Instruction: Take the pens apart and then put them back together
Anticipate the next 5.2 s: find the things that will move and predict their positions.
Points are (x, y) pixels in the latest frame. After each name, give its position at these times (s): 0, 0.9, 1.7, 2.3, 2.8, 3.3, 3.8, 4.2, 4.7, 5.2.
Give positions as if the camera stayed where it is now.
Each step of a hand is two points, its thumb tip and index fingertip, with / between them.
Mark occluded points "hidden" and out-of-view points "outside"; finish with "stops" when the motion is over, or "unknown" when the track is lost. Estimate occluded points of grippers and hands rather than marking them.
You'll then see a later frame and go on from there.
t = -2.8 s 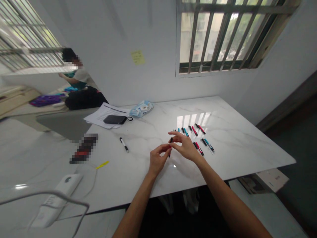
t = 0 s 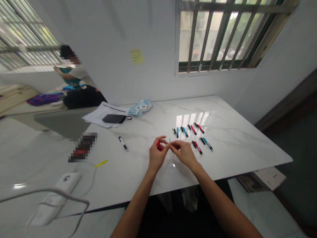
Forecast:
red pen barrel: (158, 144) (165, 146) (168, 149) (160, 147) (173, 148) (177, 147) (179, 143) (179, 149) stops
thin pen refill: (170, 142) hidden hidden (176, 157) stops
left hand: (169, 143)/(165, 139) (169, 147)/(169, 146) (170, 150)/(172, 149) (165, 144)/(168, 142) (167, 145)/(168, 143) (172, 151)/(170, 149) (172, 152)/(171, 149) (172, 154)/(172, 153) (172, 155)/(174, 154) (169, 157)/(171, 146)
right hand: (170, 146)/(169, 146) (176, 148)/(176, 143) (177, 155)/(177, 151) (183, 148)/(182, 146) (176, 154)/(177, 152) (180, 147)/(179, 144) (182, 144)/(182, 142) (180, 153)/(177, 150) (179, 159)/(177, 155) (179, 160)/(177, 158)

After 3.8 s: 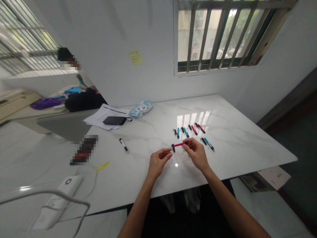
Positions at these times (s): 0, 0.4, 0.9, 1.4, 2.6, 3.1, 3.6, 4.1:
red pen barrel: (180, 144) (180, 150) (179, 151) (180, 152) hidden (176, 154) stops
white pen barrel with black end: (124, 145) (124, 145) (124, 145) (124, 145) (142, 140) (167, 135) (165, 135) (164, 137)
black pen grip section: (121, 140) (121, 140) (121, 140) (121, 140) (136, 132) (147, 132) (158, 132) (168, 133)
left hand: (172, 153)/(172, 150) (173, 154)/(173, 154) (173, 155)/(174, 155) (170, 157)/(172, 147) (140, 134)/(135, 129) (170, 136)/(170, 133) (168, 136)/(169, 136) (168, 135)/(167, 136)
right hand: (183, 145)/(182, 143) (181, 153)/(178, 150) (180, 159)/(178, 156) (181, 160)/(178, 159) (176, 154)/(173, 151) (170, 124)/(177, 133) (169, 130)/(171, 135) (173, 129)/(173, 128)

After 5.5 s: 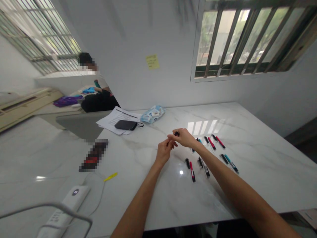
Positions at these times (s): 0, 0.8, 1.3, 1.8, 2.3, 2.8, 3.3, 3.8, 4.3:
white pen barrel with black end: (172, 141) (173, 145) (171, 144) (170, 144) (171, 144) (164, 143) (163, 144) (164, 144) (168, 139)
black pen grip section: (177, 134) (175, 134) (172, 133) (171, 132) (172, 130) (177, 130) (177, 142) stops
thin pen refill: hidden hidden hidden hidden hidden (161, 129) (161, 130) (162, 130) (170, 133)
left hand: (174, 139)/(177, 145) (176, 140)/(176, 144) (175, 139)/(174, 145) (172, 138)/(174, 145) (171, 138)/(177, 139) (166, 134)/(166, 133) (164, 134)/(165, 134) (165, 135)/(167, 135) (172, 139)/(174, 141)
right hand: (168, 136)/(175, 141) (173, 139)/(170, 133) (172, 137)/(169, 129) (171, 137)/(168, 129) (173, 132)/(170, 125) (177, 133)/(174, 127) (180, 147)/(174, 136) (178, 146)/(171, 136) (170, 137)/(169, 137)

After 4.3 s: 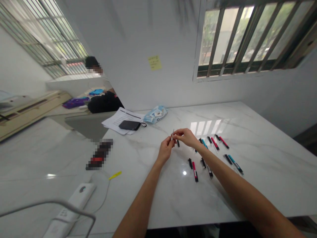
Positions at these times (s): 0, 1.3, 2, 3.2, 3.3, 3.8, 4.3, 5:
white pen barrel with black end: (171, 139) (171, 143) (172, 143) (169, 142) (170, 140) (177, 132) (185, 135) (182, 148)
thin pen refill: (173, 133) hidden hidden (182, 153) (182, 153) (182, 153) (182, 153) hidden
left hand: (175, 139)/(177, 141) (174, 144)/(174, 143) (173, 144)/(175, 141) (169, 132)/(171, 131) (168, 133)/(168, 132) (177, 138)/(175, 136) (175, 141)/(174, 141) (177, 147)/(177, 143)
right hand: (173, 136)/(172, 137) (183, 144)/(182, 140) (181, 150)/(181, 144) (170, 145)/(170, 139) (172, 143)/(171, 139) (178, 128)/(177, 126) (186, 135)/(184, 134) (183, 147)/(181, 147)

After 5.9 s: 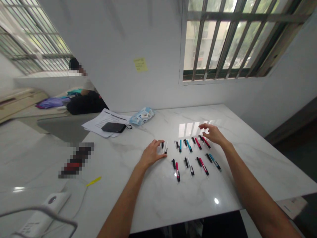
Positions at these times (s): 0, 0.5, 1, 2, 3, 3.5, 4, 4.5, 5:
black pen grip section: (201, 138) (202, 136) (183, 138) (182, 139) (181, 140) (182, 140) (183, 140) (183, 141) (182, 137)
left hand: (167, 155)/(165, 143) (176, 137)/(177, 133) (185, 142)/(183, 139) (181, 141)/(182, 139) (182, 142)/(183, 140) (182, 142)/(183, 140) (183, 143)/(185, 140) (184, 143)/(185, 141) (183, 138)/(182, 137)
right hand: (205, 134)/(199, 128) (205, 141)/(198, 133) (185, 144)/(180, 136) (188, 137)/(189, 135) (187, 139)/(186, 138) (187, 139)/(186, 138) (188, 138)/(189, 143) (188, 139)/(190, 145) (187, 139)/(186, 143)

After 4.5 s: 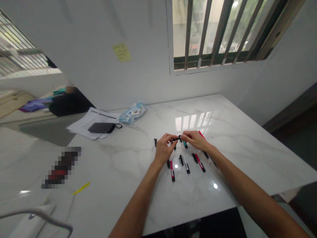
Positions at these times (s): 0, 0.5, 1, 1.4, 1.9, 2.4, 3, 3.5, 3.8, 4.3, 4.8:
black pen grip section: (176, 139) (174, 135) (170, 133) (172, 134) (174, 136) (174, 135) (177, 138) stops
red pen barrel: (202, 135) (202, 135) (202, 135) (201, 133) (176, 141) stops
thin pen refill: hidden hidden hidden hidden hidden hidden hidden hidden hidden (204, 133) (187, 124)
left hand: (177, 141)/(179, 138) (175, 136)/(175, 134) (175, 136)/(173, 132) (176, 137)/(175, 133) (180, 140)/(179, 136) (178, 139)/(177, 135) (181, 142)/(179, 138) stops
right hand: (181, 136)/(184, 142) (179, 136)/(179, 140) (209, 143)/(198, 127) (204, 140)/(195, 125) (188, 145)/(182, 128) (199, 135)/(198, 134) (184, 135)/(183, 134) (181, 138)/(179, 136) (193, 136)/(192, 132) (206, 132)/(204, 132) (183, 131)/(185, 130)

